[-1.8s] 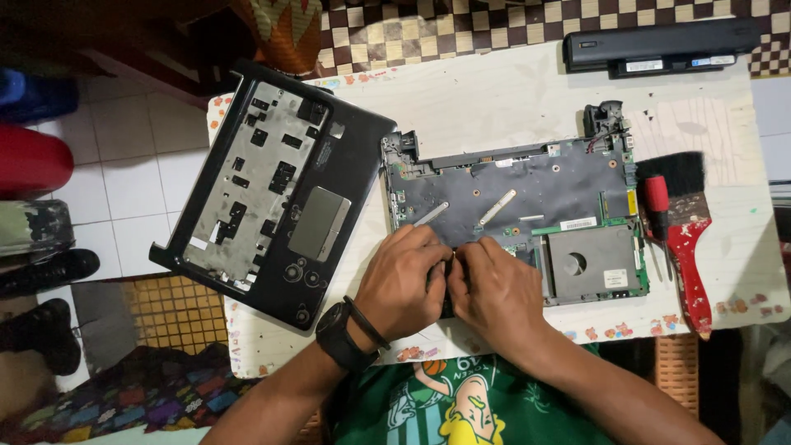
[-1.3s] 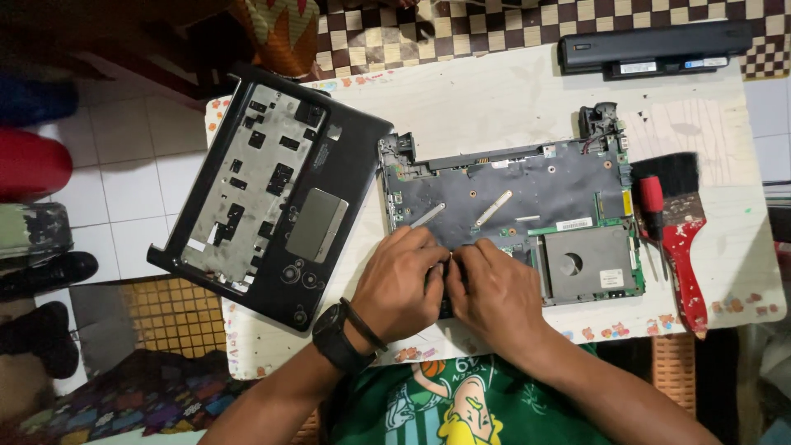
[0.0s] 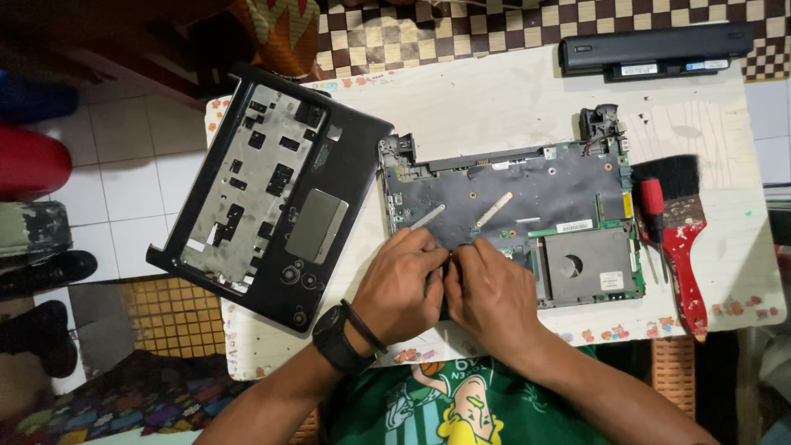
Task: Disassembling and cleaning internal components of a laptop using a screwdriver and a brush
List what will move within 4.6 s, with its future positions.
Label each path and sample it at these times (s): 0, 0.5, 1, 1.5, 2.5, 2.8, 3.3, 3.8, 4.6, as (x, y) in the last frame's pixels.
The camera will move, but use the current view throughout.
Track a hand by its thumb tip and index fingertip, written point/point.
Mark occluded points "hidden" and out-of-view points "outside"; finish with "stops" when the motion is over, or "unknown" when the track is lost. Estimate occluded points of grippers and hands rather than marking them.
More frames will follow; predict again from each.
left hand: (439, 274)/(446, 267) (439, 275)/(440, 273) (441, 273)/(450, 261) (434, 270)/(452, 261) (432, 274)/(451, 261) (434, 279)/(449, 260) (450, 323)/(438, 266) (436, 303)/(432, 266) (440, 300)/(427, 264)
right hand: (454, 267)/(459, 268) (452, 269)/(459, 268) (525, 263)/(527, 257) (485, 281)/(465, 261) (470, 299)/(451, 263) (472, 300)/(452, 261) (682, 205)/(709, 190) (640, 201)/(655, 196) (643, 198)/(653, 200)

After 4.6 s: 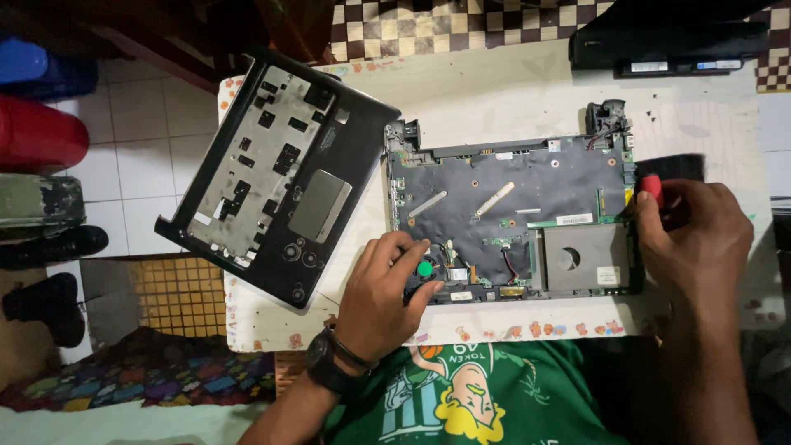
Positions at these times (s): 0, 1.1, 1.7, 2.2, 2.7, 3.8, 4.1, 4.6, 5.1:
black laptop top cover with touchpad: (278, 179) (278, 179) (278, 179) (282, 178) (279, 177) (260, 178) (230, 169) (195, 157) (215, 158)
screwdriver with red and black handle: (650, 192) (651, 194) (651, 194) (766, 178) (721, 121) (710, 169) (673, 194) (634, 225) (637, 215)
left hand: (437, 282)/(426, 245) (426, 282)/(421, 246) (398, 259)/(373, 225) (288, 235)/(244, 215) (245, 224)/(184, 236) (172, 239)/(170, 242) (140, 248)/(143, 257) (106, 257)/(106, 246) (115, 255)/(105, 236)
right hand: (648, 193)/(658, 196) (644, 194)/(661, 186) (646, 195)/(660, 188) (764, 187)/(766, 177) (686, 125)/(708, 141) (682, 164)/(698, 178) (640, 189)/(655, 193) (586, 225)/(637, 230) (589, 219)/(647, 223)

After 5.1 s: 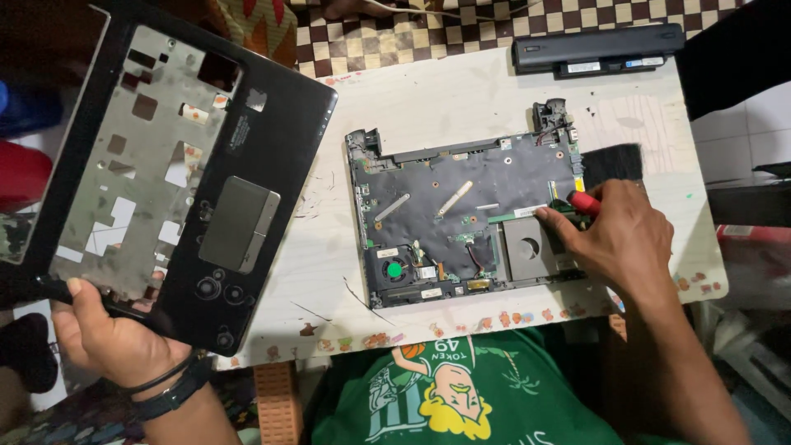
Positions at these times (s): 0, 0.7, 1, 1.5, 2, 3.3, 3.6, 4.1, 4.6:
black laptop top cover with touchpad: (179, 179) (205, 186) (224, 182) (242, 187) (254, 192) (236, 185) (242, 183) stops
screwdriver with red and black handle: (583, 204) (482, 272) (483, 280) (486, 287) (491, 283) (492, 271) (485, 270) (483, 276) (485, 278)
left hand: (79, 280)/(68, 263) (96, 275)/(102, 268) (111, 270)/(103, 248) (126, 267)/(124, 251) (141, 265)/(135, 243) (181, 262)/(164, 281) (198, 258)/(178, 281) (204, 255)/(181, 281) (208, 241)/(160, 250)
right hand: (543, 212)/(596, 212) (483, 276)/(472, 237) (482, 279)/(474, 239) (482, 285)/(472, 241) (490, 288)/(481, 244) (484, 270)/(485, 245) (478, 277)/(481, 247) (477, 270)/(485, 254) (480, 260)/(485, 249)

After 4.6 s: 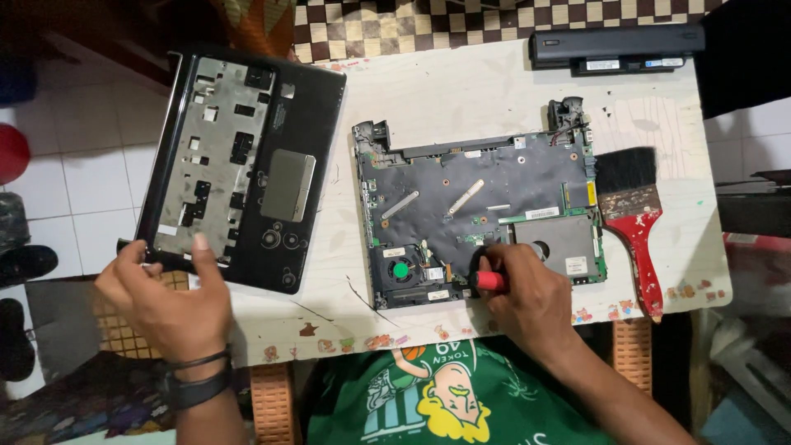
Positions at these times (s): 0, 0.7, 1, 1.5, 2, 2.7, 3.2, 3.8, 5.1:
screwdriver with red and black handle: (489, 282) (506, 279) (496, 284) (494, 287) (492, 297) (506, 261) (500, 263) (498, 262) (490, 267)
left hand: (198, 237)/(145, 246) (450, 274)/(467, 251) (464, 269)/(476, 247) (466, 272)/(478, 246) (481, 281)/(476, 243) (475, 247)/(469, 237) (471, 247)/(468, 244) (471, 246)/(465, 248) (473, 241)/(470, 240)
right hand: (484, 263)/(490, 253) (496, 278)/(495, 248) (491, 283)/(484, 249) (494, 284)/(482, 250) (492, 295)/(480, 246) (495, 266)/(489, 245) (496, 262)/(488, 245) (500, 258)/(481, 240) (491, 260)/(480, 242)

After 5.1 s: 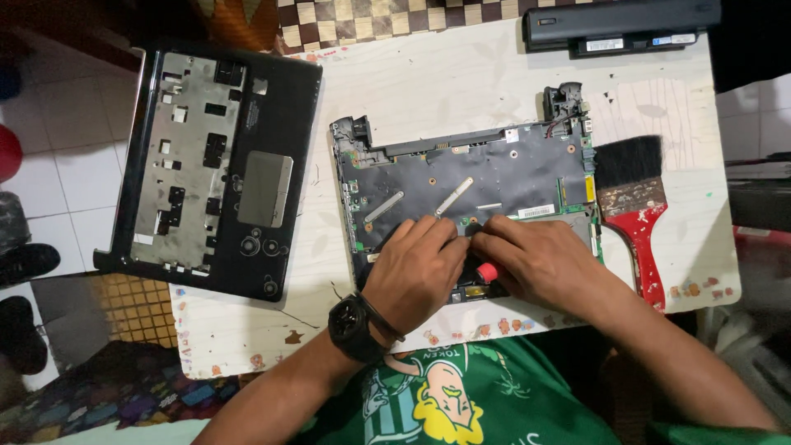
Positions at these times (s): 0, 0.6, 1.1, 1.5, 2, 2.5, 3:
screwdriver with red and black handle: (487, 271) (485, 268) (486, 266) (485, 266) (480, 266) (477, 267) (499, 330)
left hand: (468, 246)/(464, 245) (466, 247)/(460, 247) (465, 246)/(460, 243) (465, 247)/(457, 247) (465, 248)/(459, 245) (463, 248)/(458, 247) (338, 254)/(328, 235)
right hand: (488, 263)/(475, 245) (493, 264)/(478, 243) (492, 264)/(480, 245) (488, 261)/(480, 245) (490, 256)/(482, 244) (484, 254)/(482, 245) (500, 327)/(478, 291)

